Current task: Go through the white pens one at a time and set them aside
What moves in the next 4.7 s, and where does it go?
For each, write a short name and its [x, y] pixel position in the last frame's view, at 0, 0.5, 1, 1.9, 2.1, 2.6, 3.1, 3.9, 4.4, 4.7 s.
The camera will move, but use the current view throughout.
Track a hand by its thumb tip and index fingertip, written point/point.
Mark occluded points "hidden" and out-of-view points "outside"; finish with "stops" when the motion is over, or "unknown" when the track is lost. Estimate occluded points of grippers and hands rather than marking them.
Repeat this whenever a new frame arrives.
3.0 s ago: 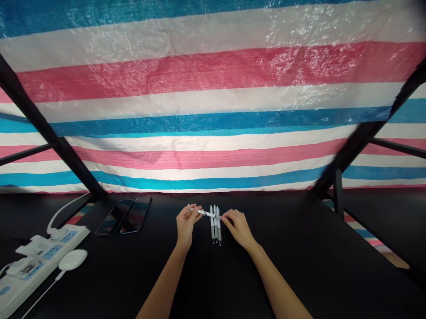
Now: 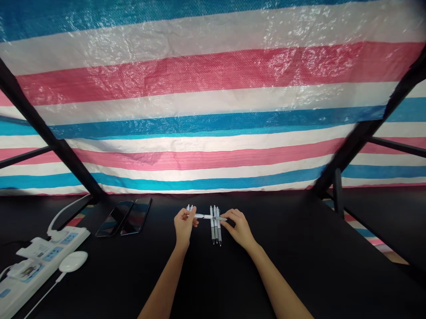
left hand: [195, 207]/[191, 218] [196, 207]/[192, 218] [197, 207]/[192, 217] [197, 207]/[193, 216] [196, 207]/[193, 216] [196, 207]/[192, 216] [199, 208]/[196, 212] stops

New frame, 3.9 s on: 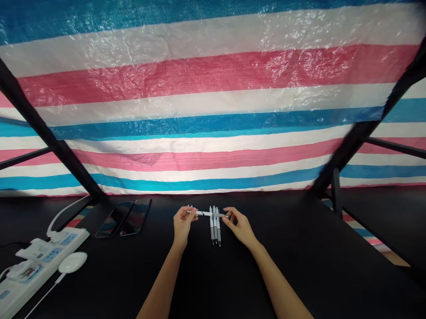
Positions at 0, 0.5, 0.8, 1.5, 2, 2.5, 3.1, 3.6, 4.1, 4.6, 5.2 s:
white pen with gray grip: [210, 214] [210, 214] [209, 216] [208, 215] [207, 216] [201, 221] [194, 229] [191, 229] [190, 231] [178, 215] hidden
left hand: [197, 208]/[194, 210] [196, 208]/[195, 210] [197, 208]/[195, 210] [196, 208]/[194, 209] [196, 207]/[190, 204] [195, 207]/[186, 197] [195, 208]/[191, 200] [192, 207]/[189, 202] [194, 208]/[189, 200] [184, 209]/[178, 202] [192, 216]/[194, 205]
right hand: [224, 217]/[223, 213] [224, 216]/[225, 224] [223, 217]/[223, 221] [223, 218]/[221, 221] [221, 217]/[220, 226] [210, 225]/[214, 236] [225, 212]/[222, 224] stops

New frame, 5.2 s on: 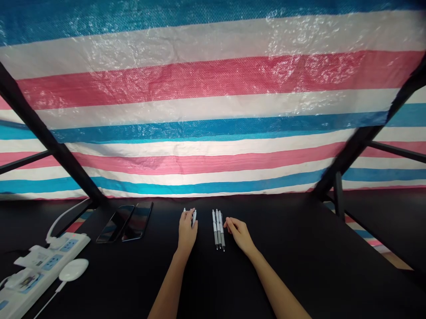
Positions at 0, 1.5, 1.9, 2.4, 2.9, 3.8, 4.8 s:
white pen with gray grip: [222, 229] [227, 231] [219, 219] [216, 221] [218, 224] [218, 223] [215, 222]
left hand: [195, 220]/[196, 208] [198, 215]/[197, 212] [207, 220]/[206, 207] [203, 218]/[207, 215] [207, 221]/[208, 220] [200, 218]/[201, 220] [195, 215]/[198, 217]
right hand: [227, 217]/[225, 229] [223, 229]/[225, 234] [226, 222]/[220, 218] [224, 221]/[219, 221] [227, 219]/[229, 232] [225, 220]/[226, 227] [227, 218]/[226, 229]

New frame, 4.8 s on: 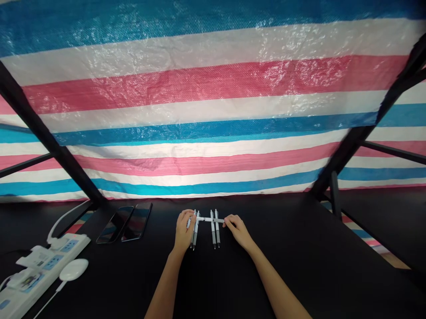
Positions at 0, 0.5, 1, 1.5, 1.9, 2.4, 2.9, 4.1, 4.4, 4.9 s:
left hand: [193, 215]/[196, 218] [194, 216]/[197, 219] [194, 215]/[196, 218] [194, 215]/[193, 226] [185, 212]/[189, 220] [185, 211]/[190, 218] [190, 212]/[194, 218] [194, 215]/[196, 223] stops
right hand: [225, 217]/[224, 228] [222, 220]/[222, 230] [222, 220]/[221, 230] [222, 220]/[221, 221] [228, 217]/[225, 215] [229, 216]/[226, 214] [227, 218]/[224, 216] [224, 220]/[221, 219] [225, 220]/[222, 218] [226, 218]/[226, 229]

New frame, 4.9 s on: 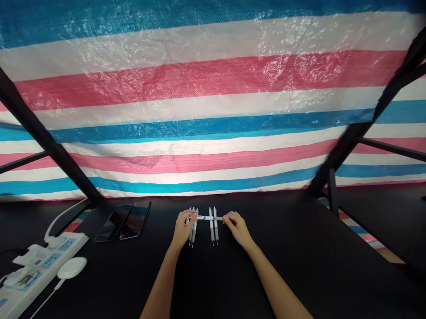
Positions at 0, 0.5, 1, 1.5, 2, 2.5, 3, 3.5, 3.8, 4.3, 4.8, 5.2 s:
white pen with gray grip: [210, 218] [210, 218] [210, 219] [209, 217] [209, 218] [209, 220] [208, 220] [201, 224] [197, 224] [197, 231] stops
left hand: [196, 214]/[197, 220] [194, 213]/[195, 221] [193, 213]/[194, 220] [192, 213]/[194, 219] [193, 213]/[195, 219] [194, 213]/[195, 221] [195, 213]/[196, 221] [193, 209]/[190, 202] [191, 209]/[186, 199] [195, 211]/[194, 202] [195, 211]/[192, 200] [197, 211]/[195, 203]
right hand: [224, 216]/[224, 226] [224, 216]/[223, 224] [224, 216]/[224, 226] [223, 217]/[221, 218] [222, 218]/[221, 220] [220, 219]/[220, 223] [220, 218]/[224, 231] [211, 229]/[215, 237] [221, 217]/[220, 227] stops

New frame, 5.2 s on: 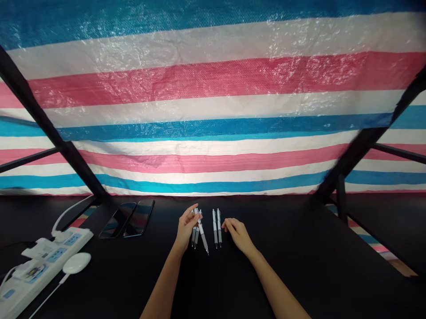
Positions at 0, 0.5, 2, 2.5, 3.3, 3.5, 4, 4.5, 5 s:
white pen with gray grip: [201, 231] [201, 230] [187, 222] [188, 221] hidden hidden hidden hidden hidden
white pen with gray grip: [219, 228] [219, 228] [219, 228] [224, 226] [218, 219] [217, 220] [214, 223] [213, 220] [212, 218]
left hand: [200, 212]/[198, 204] [199, 213]/[196, 203] [189, 216]/[191, 211] [194, 214]/[197, 213] [206, 220]/[208, 211] [204, 218]/[207, 213] [203, 219]/[204, 221] [195, 214]/[197, 218] [192, 213]/[195, 217]
right hand: [226, 218]/[223, 231] [225, 218]/[223, 231] [222, 227]/[219, 229] [223, 228]/[220, 231] [225, 220]/[219, 220] [225, 220]/[218, 223] [223, 222]/[215, 221] [221, 222]/[218, 212] [224, 221]/[223, 217]

